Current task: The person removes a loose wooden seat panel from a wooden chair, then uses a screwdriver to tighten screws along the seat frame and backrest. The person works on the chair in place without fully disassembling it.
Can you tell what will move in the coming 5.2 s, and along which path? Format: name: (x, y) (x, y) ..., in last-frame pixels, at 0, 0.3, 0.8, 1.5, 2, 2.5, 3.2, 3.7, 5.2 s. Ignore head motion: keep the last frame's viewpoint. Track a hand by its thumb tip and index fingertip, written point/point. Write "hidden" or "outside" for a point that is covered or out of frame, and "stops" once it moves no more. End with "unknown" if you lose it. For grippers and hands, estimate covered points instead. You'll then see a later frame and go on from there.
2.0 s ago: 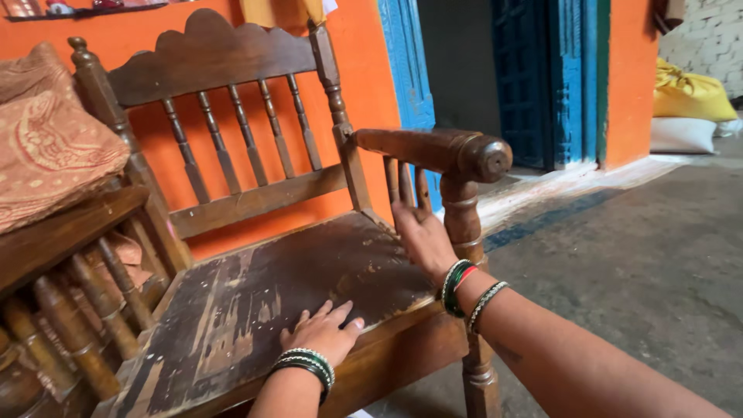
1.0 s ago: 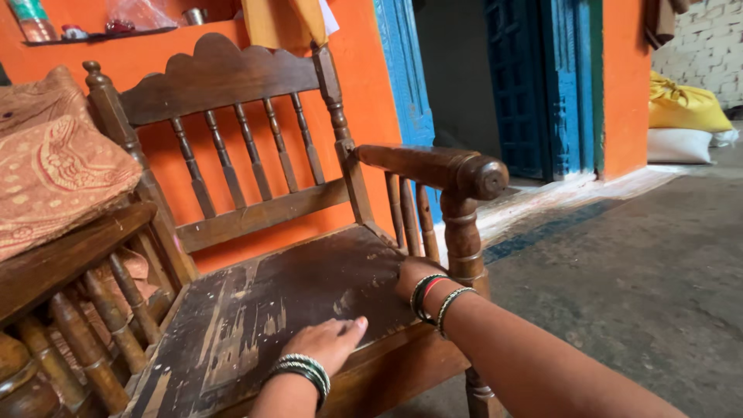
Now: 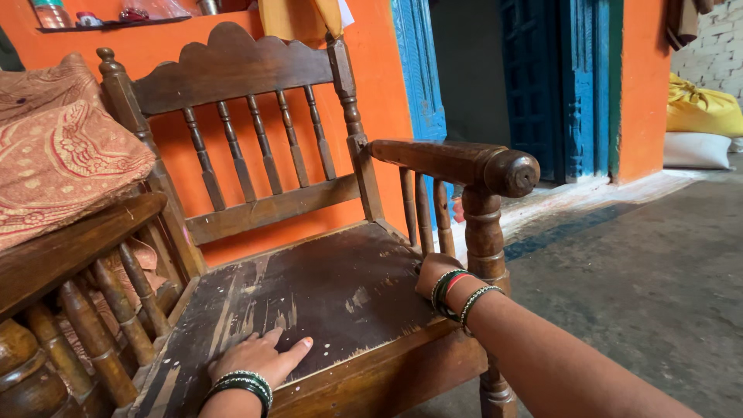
left hand: (307, 341)/(274, 330) (311, 343)/(276, 322) (297, 342)/(257, 321) (285, 349)/(245, 338) (283, 351)/(245, 336) (290, 351)/(260, 330) (294, 353)/(266, 344) (232, 356)/(187, 356) (282, 351)/(250, 337)
right hand: (419, 287)/(435, 281) (422, 289)/(435, 282) (404, 286)/(419, 279) (356, 349)/(383, 323) (357, 349)/(383, 321) (357, 352)/(379, 321) (357, 358)/(384, 322) (355, 357)/(380, 322) (358, 360)/(376, 321)

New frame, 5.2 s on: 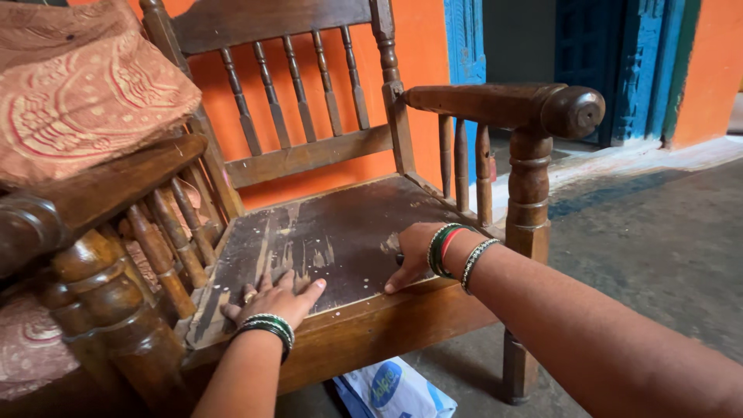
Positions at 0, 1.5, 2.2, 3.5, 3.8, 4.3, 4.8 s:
small black-handled screwdriver: (399, 259) (404, 260) (404, 265) (412, 265) stops
left hand: (320, 283)/(288, 271) (326, 287)/(289, 276) (336, 299)/(300, 279) (343, 296)/(302, 275) (346, 296)/(305, 276) (358, 316)/(307, 275) (355, 335)/(307, 276)
right hand: (392, 294)/(408, 263) (395, 294)/(423, 267) (391, 299)/(424, 274) (394, 295)/(412, 261) (397, 296)/(415, 262) stops

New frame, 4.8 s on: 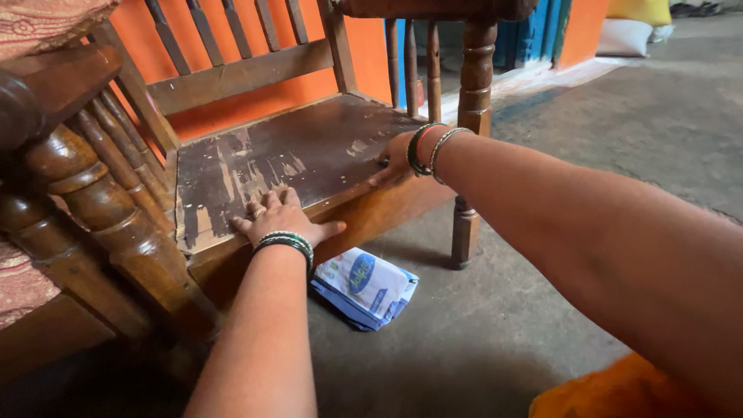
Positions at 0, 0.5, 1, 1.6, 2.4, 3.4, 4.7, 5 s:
small black-handled screwdriver: (384, 163) (385, 170) (401, 148) hidden hidden hidden hidden hidden
left hand: (342, 229)/(283, 187) (336, 244)/(282, 189) (329, 243)/(280, 192) (329, 248)/(283, 200) (335, 239)/(285, 204) (340, 235)/(287, 192) (332, 225)/(283, 205) (333, 224)/(283, 204)
right hand: (371, 188)/(384, 163) (392, 204)/(376, 165) (398, 174)/(407, 157) (408, 172)/(429, 158) (405, 174)/(430, 166) (433, 197)/(436, 172) (442, 201)/(424, 170) (438, 202)/(420, 167)

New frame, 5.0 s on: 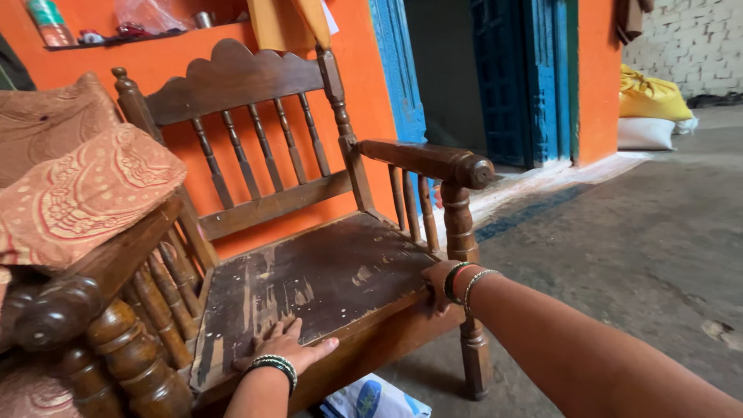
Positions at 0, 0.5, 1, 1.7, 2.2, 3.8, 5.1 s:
small black-handled screwdriver: hidden hidden hidden hidden hidden (436, 152) (303, 217)
left hand: (334, 343)/(294, 319) (261, 310)/(236, 265) (164, 268)/(133, 250) (133, 258)/(105, 223) (105, 267)/(85, 233) (162, 213)/(107, 198) (278, 236)/(255, 229)
right hand: (443, 314)/(426, 276) (418, 233)/(411, 231) (413, 172)/(418, 149) (427, 172)/(440, 156) (437, 183)/(450, 156) (434, 173)/(461, 162) (300, 208)/(300, 198)

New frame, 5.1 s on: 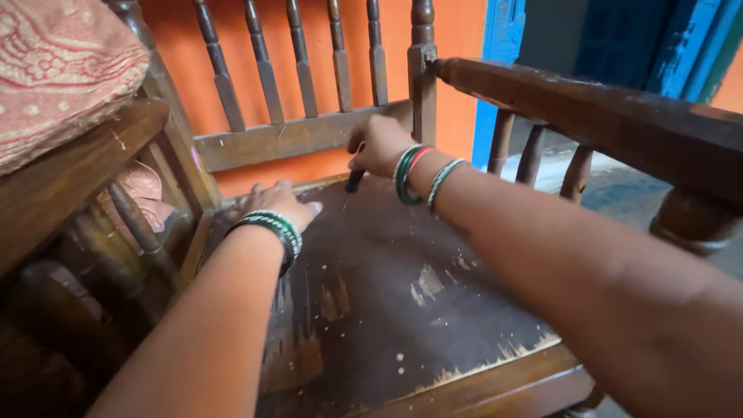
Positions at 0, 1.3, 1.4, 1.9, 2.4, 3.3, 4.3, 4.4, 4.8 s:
small black-handled screwdriver: (355, 178) (367, 166) (367, 166) (362, 164) (361, 160) (353, 169) (359, 167) (356, 165) (346, 163)
left hand: (319, 204)/(285, 185) (350, 220)/(310, 190) (355, 222)/(313, 194) (356, 226)/(313, 203) (354, 229)/(314, 206) (355, 227)/(315, 203) (355, 223)/(315, 199) (356, 223)/(315, 199) (328, 206)/(307, 195)
right hand: (354, 165)/(355, 149) (370, 156)/(369, 146) (369, 155)/(368, 146) (360, 148)/(361, 141) (352, 146)/(359, 139) (351, 160)/(352, 147) (360, 157)/(364, 147) (356, 155)/(358, 144) (346, 150)/(346, 139)

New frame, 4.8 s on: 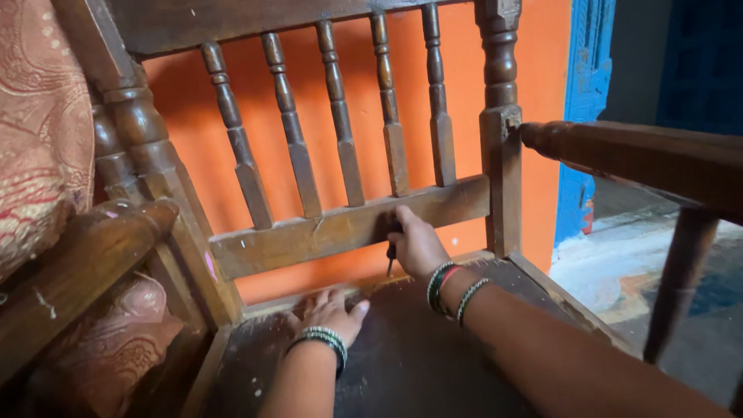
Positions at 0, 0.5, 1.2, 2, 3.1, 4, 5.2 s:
small black-handled screwdriver: (392, 250) (393, 266) (394, 268) (392, 269) (385, 268) (391, 269) (392, 266)
right hand: (392, 234)/(392, 219) (394, 253)/(391, 239) (397, 256)/(394, 243) (392, 260)/(389, 246) (386, 259)/(375, 245) (392, 255)/(390, 242) (388, 260)/(391, 246)

